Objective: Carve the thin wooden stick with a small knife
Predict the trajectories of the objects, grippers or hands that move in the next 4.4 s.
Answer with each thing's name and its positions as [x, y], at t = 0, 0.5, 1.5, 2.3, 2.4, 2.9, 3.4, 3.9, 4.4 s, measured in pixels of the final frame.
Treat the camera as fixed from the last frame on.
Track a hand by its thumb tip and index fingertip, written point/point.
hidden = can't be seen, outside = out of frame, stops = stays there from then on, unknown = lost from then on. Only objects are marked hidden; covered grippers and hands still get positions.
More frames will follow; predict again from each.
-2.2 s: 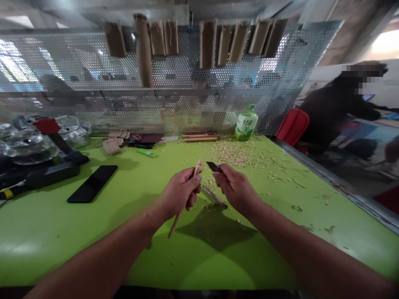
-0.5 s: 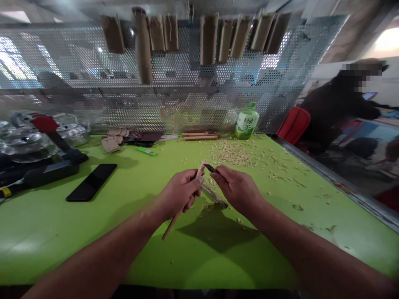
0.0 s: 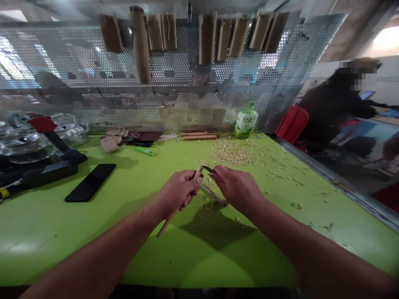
red and black utility knife: [216, 174] [214, 178] [218, 188] [216, 176] [216, 176] [216, 175] [217, 175] [216, 177] [219, 188]

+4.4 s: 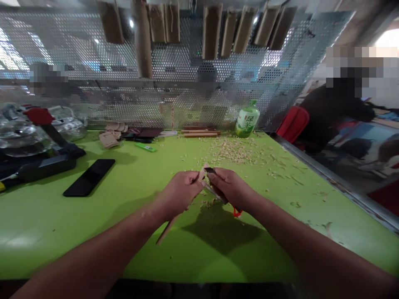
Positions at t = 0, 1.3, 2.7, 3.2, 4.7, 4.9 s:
thin wooden stick: [187, 195] [199, 169] stops
red and black utility knife: [219, 185] [215, 175] [212, 179] [211, 176] [212, 180] [212, 180]
left hand: [207, 182]/[204, 191] [206, 172]/[207, 168] [208, 178]/[190, 179] [206, 173]/[191, 180] [208, 178]/[192, 181] [209, 178]/[192, 181]
right hand: [206, 174]/[216, 186] [208, 174]/[213, 180] [208, 181]/[212, 189] [207, 180]/[211, 184] [210, 184]/[213, 191] [209, 184]/[211, 192]

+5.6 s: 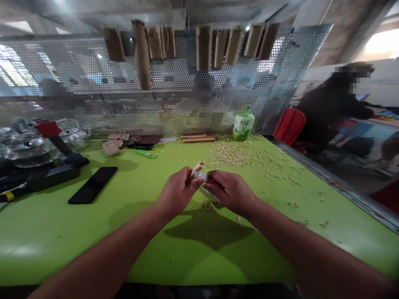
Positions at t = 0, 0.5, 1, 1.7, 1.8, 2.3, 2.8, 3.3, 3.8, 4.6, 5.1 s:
thin wooden stick: [195, 172] [196, 173] [196, 173] [197, 174] [197, 174] [196, 174] [196, 172] [186, 179] [190, 190] [189, 192] [187, 195]
red and black utility knife: [210, 179] [210, 184] [210, 183] [210, 184] [210, 184] [208, 184] [209, 180] [212, 182] [217, 172] [215, 173] [213, 176]
left hand: [203, 177]/[191, 184] [205, 181]/[190, 185] [206, 181]/[192, 184] [207, 183]/[192, 186] [206, 183]/[191, 186] [206, 183]/[189, 186] [205, 180]/[189, 185] [204, 175]/[196, 180] [202, 178]/[203, 179] [202, 178]/[201, 185] [203, 181]/[197, 191]
right hand: [204, 184]/[211, 188] [206, 187]/[207, 193] [207, 188]/[208, 194] [208, 190]/[209, 195] [208, 189]/[208, 196] [204, 189]/[206, 196] [203, 185]/[209, 191] [202, 190]/[206, 182] [212, 174]/[215, 178] [211, 174]/[217, 182] [209, 176]/[213, 184]

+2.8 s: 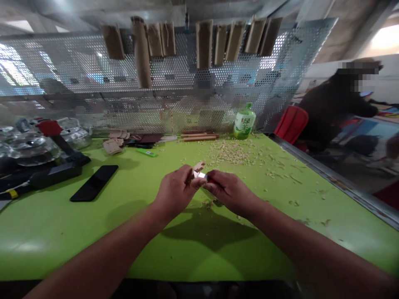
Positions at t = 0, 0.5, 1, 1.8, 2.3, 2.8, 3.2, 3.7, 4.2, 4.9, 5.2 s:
thin wooden stick: [196, 170] [186, 177] [190, 188] [189, 190] [188, 193] [187, 194] [188, 181] [196, 170] [191, 166] [186, 189] [186, 191]
red and black utility knife: [209, 178] [212, 180] [217, 170] [215, 171] [214, 174] [216, 184] [219, 177] [217, 169] [219, 178] [214, 172] [213, 172]
left hand: [205, 178]/[189, 184] [204, 173]/[196, 178] [202, 176]/[203, 177] [202, 176]/[201, 183] [203, 179]/[197, 189] [203, 180]/[199, 188] [198, 176]/[195, 181] [198, 175]/[196, 169] [193, 171]/[192, 163] [201, 173]/[198, 185] [202, 175]/[198, 187]
right hand: [203, 183]/[209, 189] [203, 188]/[206, 180] [212, 172]/[215, 176] [211, 172]/[217, 180] [209, 174]/[213, 182] [206, 175]/[214, 185] [212, 168]/[217, 179] [210, 171]/[215, 177] [210, 168]/[215, 174] [209, 172]/[216, 181] [208, 172]/[216, 181]

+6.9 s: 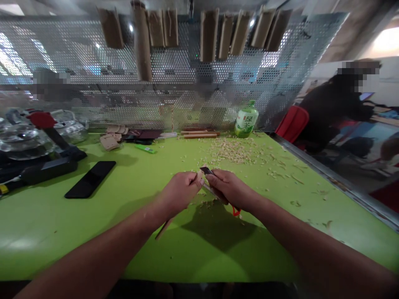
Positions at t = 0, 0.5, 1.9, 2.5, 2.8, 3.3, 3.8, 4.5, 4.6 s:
thin wooden stick: [185, 195] [186, 191] [185, 196] [186, 190] [186, 191] [187, 193] [185, 194] [196, 167] [197, 168]
red and black utility knife: [217, 186] [215, 172] [216, 183] [215, 170] [215, 173] [214, 175] [217, 184] [216, 176] [217, 175]
left hand: [204, 180]/[197, 191] [203, 176]/[195, 187] [203, 181]/[194, 192] [203, 174]/[194, 186] [204, 175]/[195, 187] [203, 178]/[196, 189] [204, 179]/[198, 189] [203, 170]/[200, 174] [203, 170]/[200, 174]

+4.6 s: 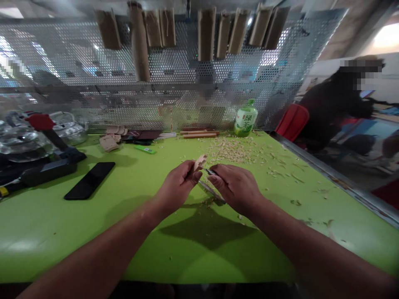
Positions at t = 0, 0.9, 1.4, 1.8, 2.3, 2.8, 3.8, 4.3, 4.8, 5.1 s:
red and black utility knife: [216, 175] [211, 178] [211, 173] [211, 176] [210, 175] [210, 174] [211, 175] [209, 180] [210, 175] [209, 180]
left hand: [202, 170]/[199, 174] [205, 177]/[194, 178] [199, 167]/[190, 176] [207, 175]/[191, 180] stops
right hand: [208, 175]/[214, 181] [203, 180]/[209, 183] [202, 178]/[206, 179] [206, 180]/[209, 185] [204, 178]/[209, 184] [204, 179]/[212, 181] [204, 179]/[212, 183] [206, 179]/[209, 189] [203, 178]/[212, 183] [204, 178]/[211, 190]

